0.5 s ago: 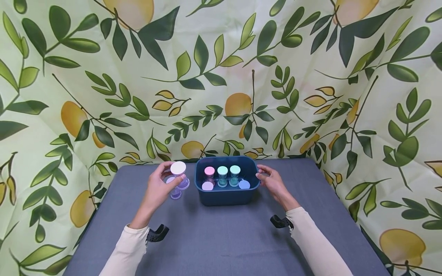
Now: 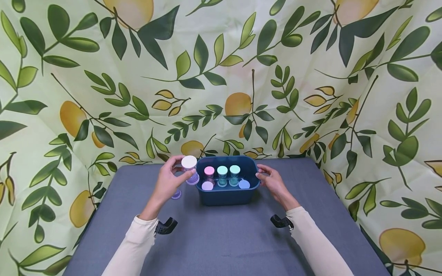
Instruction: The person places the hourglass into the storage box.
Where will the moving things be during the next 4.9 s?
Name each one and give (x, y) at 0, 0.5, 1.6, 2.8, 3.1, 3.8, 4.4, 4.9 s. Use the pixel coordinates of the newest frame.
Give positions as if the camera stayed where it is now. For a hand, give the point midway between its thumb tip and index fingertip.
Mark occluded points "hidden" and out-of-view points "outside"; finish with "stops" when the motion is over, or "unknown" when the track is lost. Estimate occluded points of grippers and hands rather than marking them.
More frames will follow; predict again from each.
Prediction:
purple hourglass: (191, 170) (207, 168) (225, 174) (230, 181) (232, 183) stops
left hand: (192, 166) (210, 164) (229, 169) (234, 182) (235, 184) stops

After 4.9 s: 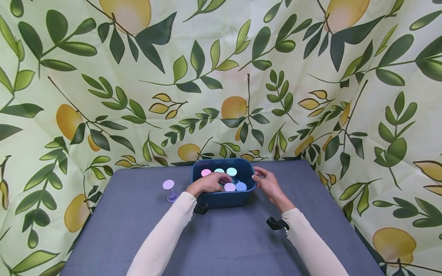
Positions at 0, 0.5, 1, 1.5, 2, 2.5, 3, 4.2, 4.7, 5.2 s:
left hand: (230, 189) (227, 183) (218, 181) (204, 183) (186, 180) (171, 179) (166, 182) (169, 188) stops

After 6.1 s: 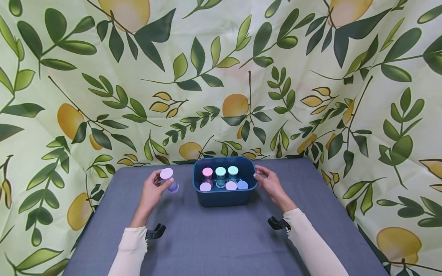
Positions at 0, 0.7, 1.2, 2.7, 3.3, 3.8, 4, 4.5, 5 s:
purple hourglass: (170, 180) (177, 172) (191, 168) (215, 177) (217, 176) (218, 179) (218, 180) (219, 182) (220, 184)
left hand: (170, 177) (178, 167) (193, 164) (219, 175) (222, 173) (222, 178) (223, 180) (223, 183) (223, 186)

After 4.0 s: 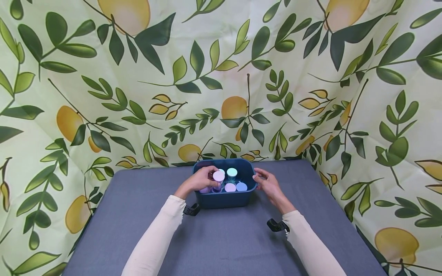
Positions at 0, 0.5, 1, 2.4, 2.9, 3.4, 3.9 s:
left hand: (222, 181) (222, 185) (222, 188) (220, 191) (218, 183) (214, 180) (211, 182)

